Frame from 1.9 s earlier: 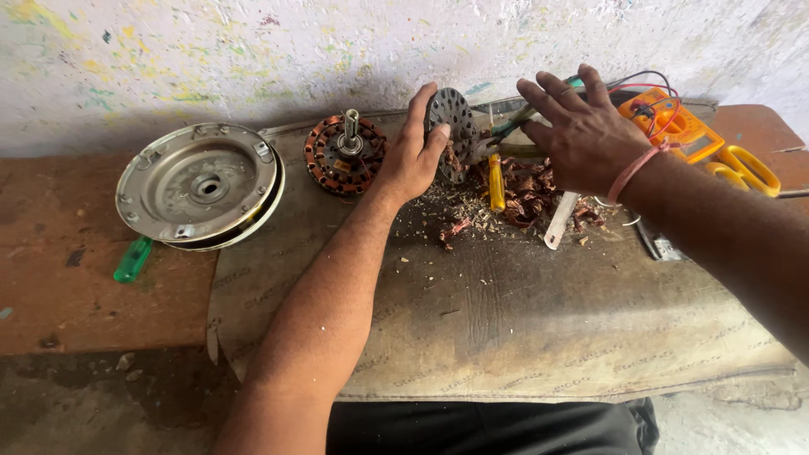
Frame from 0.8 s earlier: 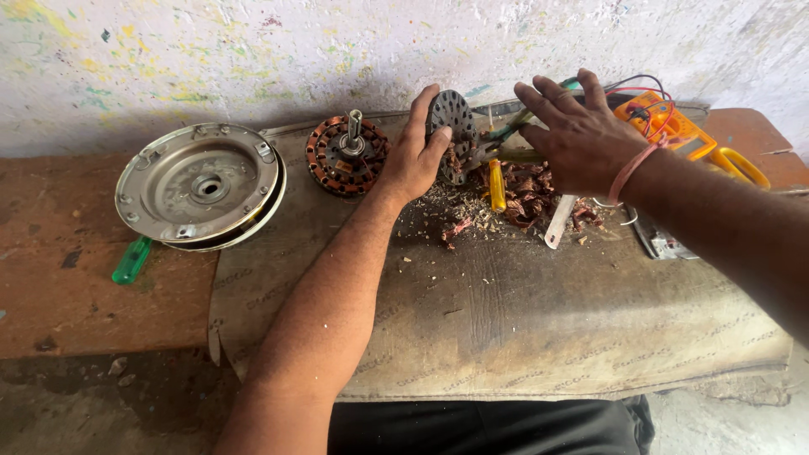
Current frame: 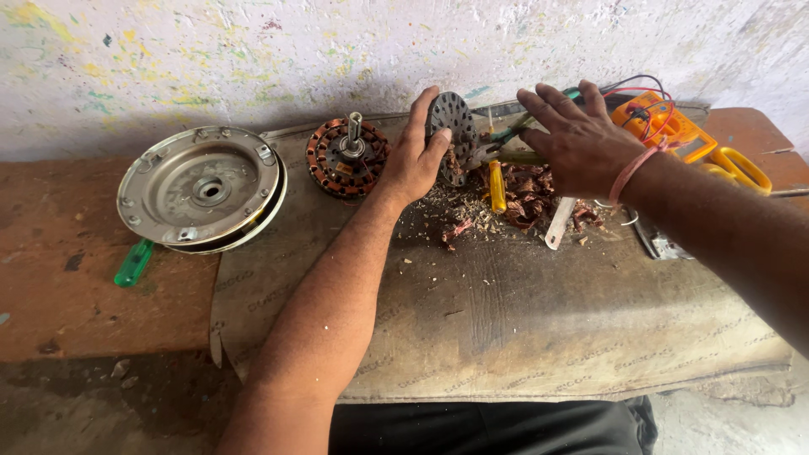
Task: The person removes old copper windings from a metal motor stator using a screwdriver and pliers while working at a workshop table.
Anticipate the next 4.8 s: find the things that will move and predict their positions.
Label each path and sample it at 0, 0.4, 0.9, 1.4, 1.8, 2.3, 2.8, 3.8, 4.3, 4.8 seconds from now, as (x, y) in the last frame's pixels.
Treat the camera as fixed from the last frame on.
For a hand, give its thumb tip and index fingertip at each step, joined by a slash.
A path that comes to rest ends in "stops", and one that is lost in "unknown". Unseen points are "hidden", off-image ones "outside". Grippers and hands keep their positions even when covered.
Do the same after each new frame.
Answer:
bare grey slotted motor stator with shaft: (453, 136) (450, 138) (450, 139) (449, 139) (447, 139) (451, 138) (452, 139) (482, 176) (473, 185) (463, 183)
green-handled pliers: (511, 143) (507, 149) (500, 163) (495, 160) (519, 169) (589, 179) (573, 182) (580, 183) (569, 190) (573, 194)
left hand: (446, 133)/(434, 88) (445, 134)/(433, 89) (443, 132)/(430, 89) (443, 132)/(430, 89) (443, 129)/(430, 88) (427, 119)/(437, 135) (448, 130)/(425, 121) (493, 191)/(478, 184) (474, 181)/(450, 156) (485, 167)/(477, 134)
right hand: (555, 168)/(517, 129) (531, 154)/(520, 135) (508, 175)/(522, 132) (517, 160)/(533, 140) (535, 197)/(546, 188) (561, 194)/(597, 166) (552, 198)/(577, 175) (557, 199)/(584, 180) (556, 215)/(588, 174) (534, 216)/(568, 203)

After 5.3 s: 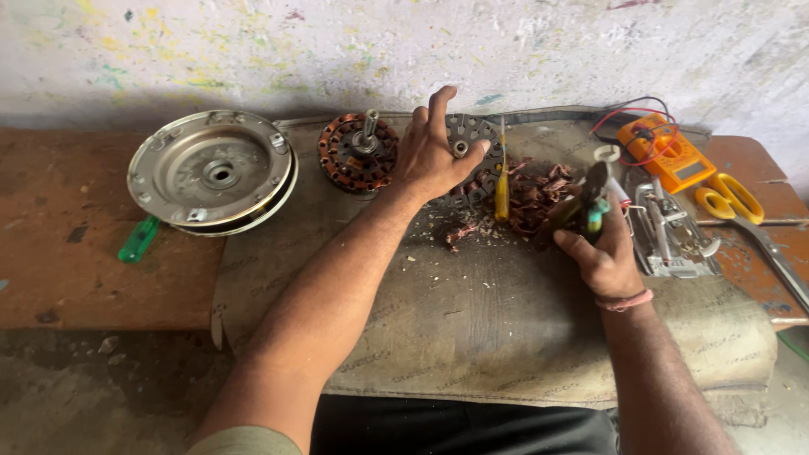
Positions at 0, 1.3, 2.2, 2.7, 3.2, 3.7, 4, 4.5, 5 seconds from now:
bare grey slotted motor stator with shaft: (463, 159) (453, 129) (452, 134) (456, 147) stops
green-handled pliers: (590, 202) (519, 223) (516, 205) (518, 177) (518, 184) (510, 184) (504, 185) (505, 207) (506, 216)
left hand: (482, 148)/(449, 91) (450, 129)/(436, 70) (456, 131)/(443, 77) (460, 124)/(441, 101) (459, 118)/(432, 98) (461, 123)/(431, 95) (465, 128)/(440, 95) (465, 131)/(445, 98) (452, 130)/(447, 90)
right hand: (558, 236)/(569, 197) (532, 245)/(519, 246) (520, 214)/(510, 224) (532, 200)/(533, 184) (552, 218)/(544, 192) (527, 224)/(533, 200) (519, 230)/(526, 204) (522, 234)/(529, 227) (529, 224)/(505, 233)

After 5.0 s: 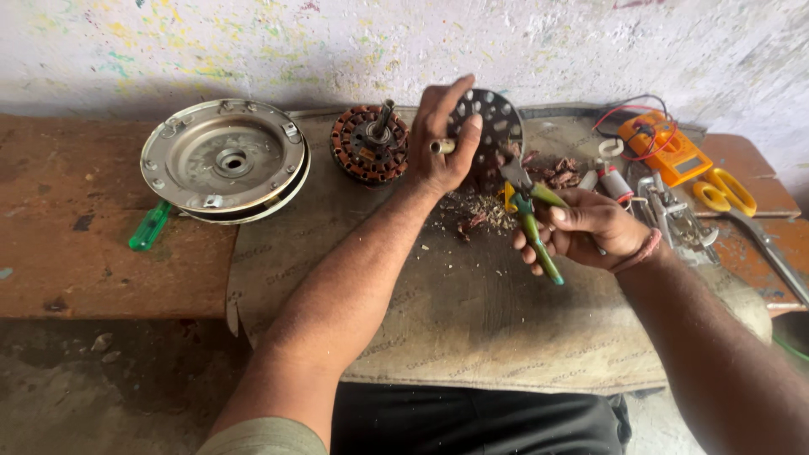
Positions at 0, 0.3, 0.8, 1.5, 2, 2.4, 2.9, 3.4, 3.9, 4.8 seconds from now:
bare grey slotted motor stator with shaft: (480, 135) (468, 129) (477, 152) (473, 169) (469, 129) (469, 124) (473, 127) (481, 131) (472, 139) (476, 144)
green-handled pliers: (530, 205) (594, 185) (613, 176) (577, 194) (565, 186) (535, 201) (529, 198) (535, 194) (542, 175) (532, 206)
left hand: (476, 120)/(469, 80) (473, 105)/(443, 78) (502, 129)/(458, 101) (486, 159)/(489, 118) (469, 122)/(465, 70) (464, 123)/(468, 73) (482, 123)/(483, 76) (485, 130)/(492, 81) (470, 122)/(460, 92) (483, 134)/(479, 95)
right hand: (554, 212)/(528, 222) (579, 220)/(590, 222) (623, 204)/(611, 187) (559, 217)/(578, 200) (556, 216)/(561, 189) (541, 224)/(525, 221) (546, 204)/(525, 216) (531, 218)/(545, 227) (552, 198)/(553, 183) (528, 226)/(533, 238)

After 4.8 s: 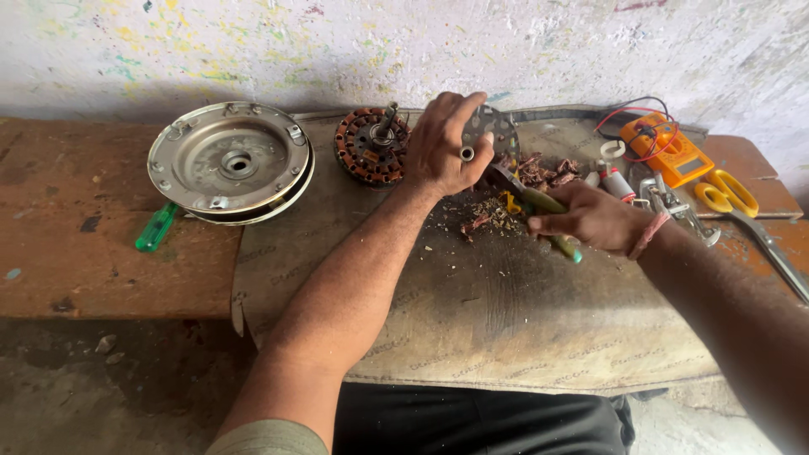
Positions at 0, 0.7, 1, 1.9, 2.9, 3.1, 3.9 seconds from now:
green-handled pliers: (535, 206) (583, 170) (599, 167) (609, 184) hidden hidden hidden
yellow-handled screwdriver: (512, 179) (512, 179) (512, 179) (518, 175) (625, 111) (635, 130) (608, 115)
left hand: (484, 135)/(479, 98) (485, 120)/(463, 79) (498, 144)/(468, 84) (472, 174)/(491, 102) (479, 134)/(468, 112) (481, 130)/(462, 110) (489, 136)/(479, 113)
right hand: (531, 226)/(536, 237) (595, 188)/(601, 187) (599, 193)/(617, 188) (534, 202)/(508, 177) (565, 121)/(570, 119) (576, 129)/(585, 122) (549, 123)/(553, 127)

